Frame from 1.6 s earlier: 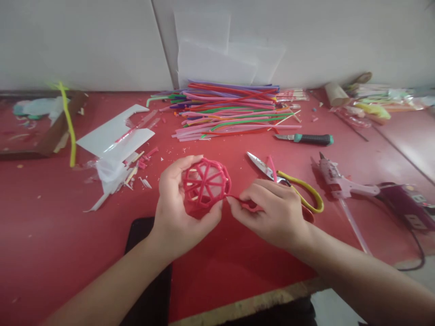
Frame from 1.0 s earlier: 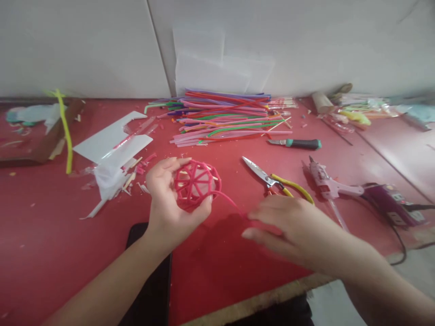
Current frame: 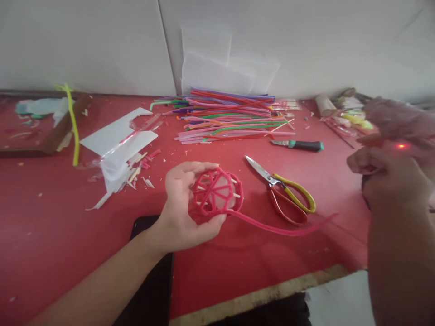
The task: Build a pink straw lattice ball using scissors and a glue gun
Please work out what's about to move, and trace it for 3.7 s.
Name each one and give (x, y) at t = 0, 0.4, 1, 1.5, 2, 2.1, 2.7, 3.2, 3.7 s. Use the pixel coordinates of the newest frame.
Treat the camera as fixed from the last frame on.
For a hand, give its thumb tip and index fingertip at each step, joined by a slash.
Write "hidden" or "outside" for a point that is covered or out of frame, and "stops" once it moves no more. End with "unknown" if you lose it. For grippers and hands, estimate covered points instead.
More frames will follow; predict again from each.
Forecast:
pink lattice ball with trailing strip: (217, 194) (207, 184) (213, 188) stops
pink hot glue gun: (304, 189) (293, 191) (286, 204) (285, 206) (288, 209) (288, 209) (291, 206) (292, 203) (293, 201)
left hand: (221, 215)/(205, 171) (216, 203)/(194, 166) (216, 212)/(200, 168) (215, 214)/(200, 168) (216, 217)/(199, 168) stops

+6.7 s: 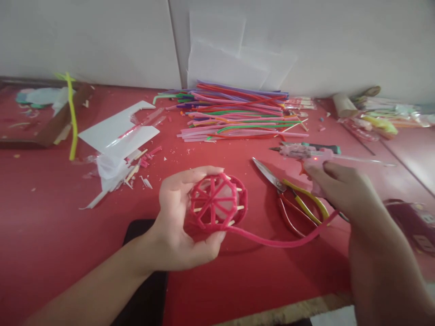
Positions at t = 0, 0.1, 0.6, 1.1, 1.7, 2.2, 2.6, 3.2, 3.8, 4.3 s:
pink lattice ball with trailing strip: (218, 202) (218, 202) (214, 198) (220, 208) (223, 213) (222, 203) (224, 209) (225, 214) (226, 221) (226, 223)
pink hot glue gun: (309, 156) (303, 166) (308, 171) stops
left hand: (218, 234)/(207, 180) (218, 234)/(207, 179) (219, 227)/(208, 175) (224, 237)/(220, 183) (223, 244)/(226, 189) (226, 226)/(230, 195) (225, 232)/(232, 199) (225, 238)/(234, 202) (224, 247)/(239, 212) (221, 251)/(239, 207)
right hand: (304, 168)/(315, 189) (303, 172)/(316, 192) (263, 229)/(258, 216) (270, 223)/(260, 225) (264, 220)/(267, 221) (258, 226)/(259, 231) (250, 223)/(259, 232) (246, 226)/(260, 227) (244, 234)/(260, 226) (250, 232)/(262, 221)

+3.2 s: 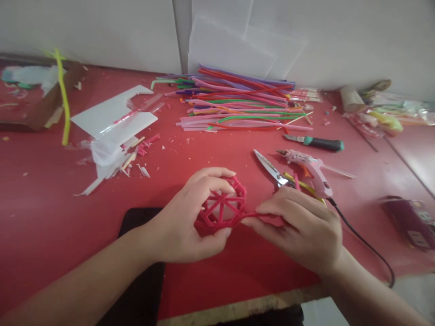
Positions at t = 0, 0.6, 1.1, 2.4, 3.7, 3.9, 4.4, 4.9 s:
pink lattice ball with trailing strip: (223, 205) (224, 211) (224, 213) (228, 221) (233, 182) (233, 183) (230, 184) (223, 195)
left hand: (223, 228)/(233, 192) (221, 237)/(237, 203) (218, 241)/(238, 198) (233, 264)/(238, 196) (227, 204)/(212, 166) (231, 205)/(213, 166) (234, 213)/(214, 164) (231, 216)/(224, 165)
right hand: (245, 217)/(258, 217) (242, 224)/(259, 217) (248, 223)/(260, 212) (258, 208)/(253, 212) (256, 199)/(253, 200) (255, 199)/(252, 200) (253, 201)/(249, 202) (244, 214)/(240, 214)

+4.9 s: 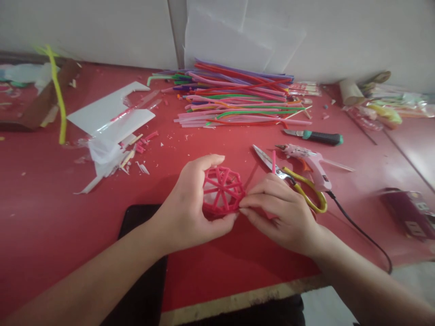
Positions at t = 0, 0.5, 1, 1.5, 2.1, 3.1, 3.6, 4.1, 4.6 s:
pink lattice ball with trailing strip: (222, 190) (224, 194) (218, 186) (207, 176) (204, 175) (209, 179) (202, 174) stops
pink hot glue gun: (310, 157) (310, 157) (310, 157) (310, 157) (310, 157) hidden hidden (291, 193) (292, 193)
left hand: (231, 211)/(222, 159) (230, 212)/(228, 162) (228, 207)/(217, 158) (220, 193)/(198, 152) (219, 193)/(195, 154) (221, 200)/(208, 158) (220, 192)/(189, 151) (215, 189)/(186, 151) (216, 189)/(188, 150)
right hand: (243, 208)/(240, 208) (247, 210)/(242, 210) (247, 209)/(246, 204) (256, 210)/(251, 206) (254, 211)/(247, 207) unknown

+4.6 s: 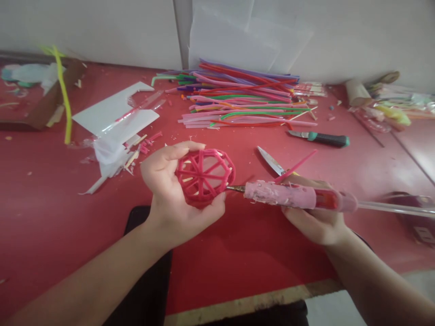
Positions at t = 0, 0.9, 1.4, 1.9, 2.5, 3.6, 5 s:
pink lattice ball with trailing strip: (205, 175) (207, 176) (207, 177) (208, 177) (207, 175) (218, 185) (227, 198)
pink hot glue gun: (299, 197) (303, 195) hidden hidden (319, 162) (323, 162) (323, 162)
left hand: (221, 192)/(196, 153) (223, 194)/(199, 153) (224, 195)/(208, 159) (224, 196)/(208, 160) (219, 194)/(201, 156) (231, 205)/(213, 160) (233, 220)/(232, 174)

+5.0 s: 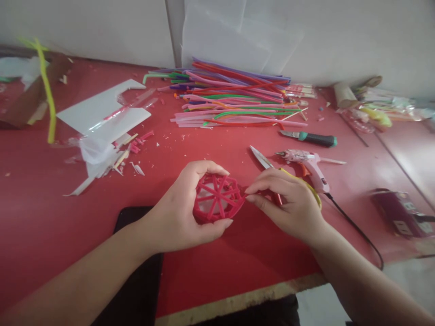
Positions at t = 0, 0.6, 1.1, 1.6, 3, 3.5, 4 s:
pink lattice ball with trailing strip: (218, 197) (219, 213) (222, 198) (223, 197) (223, 198) (206, 174) (201, 170)
left hand: (224, 219)/(223, 173) (221, 239)/(225, 175) (230, 235)/(222, 167) (229, 227)/(218, 164) (230, 224)/(224, 169) (223, 200)/(197, 158) (218, 194)/(186, 156)
right hand: (249, 194)/(246, 195) (246, 220)/(234, 209) (244, 216)/(238, 206) (243, 218)/(241, 210) (244, 219)/(239, 210) (252, 202)/(249, 199) (255, 213)/(245, 212)

